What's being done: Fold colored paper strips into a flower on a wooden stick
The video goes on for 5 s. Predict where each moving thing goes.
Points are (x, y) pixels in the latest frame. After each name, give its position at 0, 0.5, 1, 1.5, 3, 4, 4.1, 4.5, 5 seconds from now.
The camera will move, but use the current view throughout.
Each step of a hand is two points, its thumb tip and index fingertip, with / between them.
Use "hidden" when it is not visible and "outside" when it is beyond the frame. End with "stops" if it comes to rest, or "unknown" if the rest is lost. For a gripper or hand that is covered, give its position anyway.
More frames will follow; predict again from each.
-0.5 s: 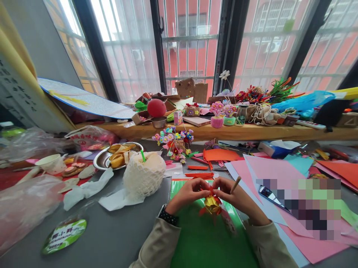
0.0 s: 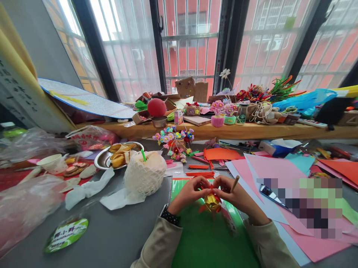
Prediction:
wooden curling stick: (235, 184) (227, 185) (213, 187) (213, 183) (213, 182) (214, 179) (214, 179) (214, 182) (215, 182)

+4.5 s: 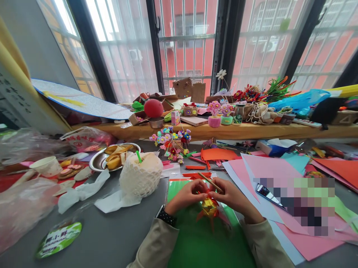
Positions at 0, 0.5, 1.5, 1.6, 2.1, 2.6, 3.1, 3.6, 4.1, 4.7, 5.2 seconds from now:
red and yellow paper flower: (209, 205) (209, 206) (210, 208) (210, 207) (209, 207) (211, 206) (212, 207) (212, 206) (214, 184) (209, 184) (208, 183)
wooden curling stick: (211, 182) (212, 183) (208, 180) (207, 179) (208, 177) (206, 179) (205, 178) (204, 180) (235, 165) (220, 172) (224, 172)
left hand: (210, 196)/(207, 192) (210, 196)/(207, 192) (209, 196)/(204, 194) (209, 196)/(205, 194) (208, 195)/(203, 193) (209, 196)/(203, 193) (210, 197)/(205, 195) (210, 197)/(204, 194) (211, 197)/(209, 178) (211, 192)/(208, 176) (211, 190)/(211, 178)
right hand: (208, 193)/(213, 193) (208, 193)/(211, 194) (208, 194)/(211, 197) (209, 193)/(211, 196) (209, 193)/(211, 195) (210, 193)/(211, 194) (211, 193)/(209, 193) (210, 193)/(208, 193) (220, 173)/(219, 172) (215, 177)/(212, 173) (216, 178)/(213, 175)

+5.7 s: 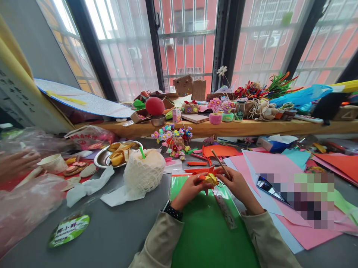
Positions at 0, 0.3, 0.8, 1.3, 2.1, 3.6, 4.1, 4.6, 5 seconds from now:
wooden curling stick: (221, 164) (220, 162) (223, 162) (212, 168) (220, 165) (223, 170) (223, 175) (216, 185) (218, 176)
left hand: (213, 186)/(215, 177) (213, 186)/(215, 179) (211, 184)/(213, 185) (211, 182)/(212, 183) (211, 182)/(213, 185) (212, 183)/(213, 185) (211, 182)/(214, 173) (209, 180)/(208, 178) (208, 178)/(208, 178)
right hand: (217, 175)/(214, 172) (216, 175)/(214, 172) (218, 174)/(213, 172) (217, 175)/(214, 174) (216, 176)/(212, 173) (217, 176)/(212, 174) (219, 175)/(213, 170) (214, 180)/(207, 179) (215, 176)/(215, 171)

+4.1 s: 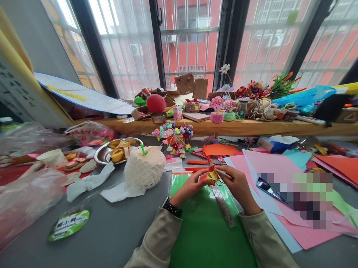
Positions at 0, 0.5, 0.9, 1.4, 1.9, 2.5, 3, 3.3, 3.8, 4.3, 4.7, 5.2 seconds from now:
red and yellow paper flower: (212, 177) (211, 183) (212, 181) (213, 179) (212, 177) (210, 175) (209, 171) stops
wooden curling stick: (224, 174) (216, 184) (219, 175) (216, 164) (212, 165) (215, 162) (228, 157) (218, 162) (216, 164) (212, 164) (204, 168) (204, 171)
left hand: (211, 181)/(214, 172) (210, 179)/(208, 176) (209, 176)/(208, 176) (207, 178)/(210, 177) (209, 181)/(211, 184) (209, 180)/(210, 182) (206, 180)/(208, 182) (208, 180)/(209, 181) stops
right hand: (219, 174)/(213, 169) (214, 178)/(207, 178) (215, 175)/(216, 170) (215, 172)/(214, 176) (213, 173)/(213, 178) (212, 173)/(213, 177) (220, 168)/(220, 171) (213, 172)/(212, 174) (211, 173)/(212, 175) (210, 174)/(211, 176) (210, 174)/(210, 177) (213, 173)/(211, 177)

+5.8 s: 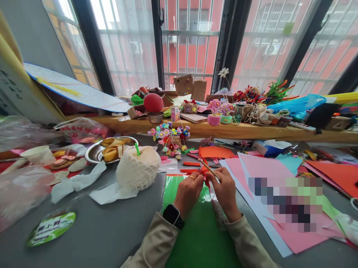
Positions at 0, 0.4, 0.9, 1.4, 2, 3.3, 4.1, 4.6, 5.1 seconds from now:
red and yellow paper flower: (206, 173) (204, 171) (204, 171) (205, 172) (205, 172) (205, 173) (205, 173) (203, 167) (206, 168)
wooden curling stick: (209, 168) (215, 166) (213, 165) (211, 168) (209, 169) (214, 166) (214, 165) (230, 160) (230, 166)
left hand: (202, 181)/(204, 182) (202, 181)/(203, 183) (202, 181)/(204, 182) (203, 182)/(204, 183) (202, 181)/(203, 183) (204, 184)/(205, 185) (204, 183)/(205, 185) (197, 176)/(197, 177) (200, 177)/(200, 176)
right hand: (208, 173)/(208, 178) (207, 175)/(207, 176) (209, 173)/(209, 175) (210, 172)/(211, 176) (209, 174)/(210, 174) (211, 172)/(212, 175) (212, 172)/(212, 175) (221, 169)/(222, 172) (215, 171)/(213, 168)

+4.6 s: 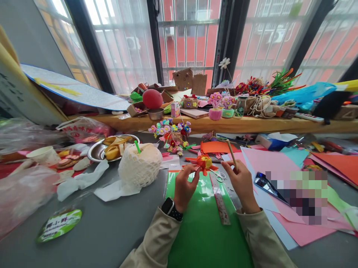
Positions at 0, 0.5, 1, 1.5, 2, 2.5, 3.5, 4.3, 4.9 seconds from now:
red and yellow paper flower: (205, 162) (207, 163) (206, 163) (203, 165) (201, 166) (202, 167) (199, 163) (193, 174) (197, 176)
wooden curling stick: (232, 155) (232, 160) (225, 170) (211, 188) (207, 191) (206, 192) (213, 188) (202, 171) (206, 157)
left hand: (199, 171)/(199, 172) (202, 173)/(202, 172) (199, 171)/(199, 168) (205, 174)/(197, 156) (203, 173)/(198, 159) (202, 172)/(200, 159) (195, 165)/(194, 155) (189, 164)/(193, 158) (196, 165)/(201, 163)
right hand: (223, 163)/(224, 166) (217, 166)/(215, 163) (216, 168)/(215, 167) (210, 172)/(210, 170) (209, 173)/(208, 173) (209, 174)/(207, 174) (210, 172)/(210, 173) (215, 170)/(213, 176) (215, 170)/(210, 163)

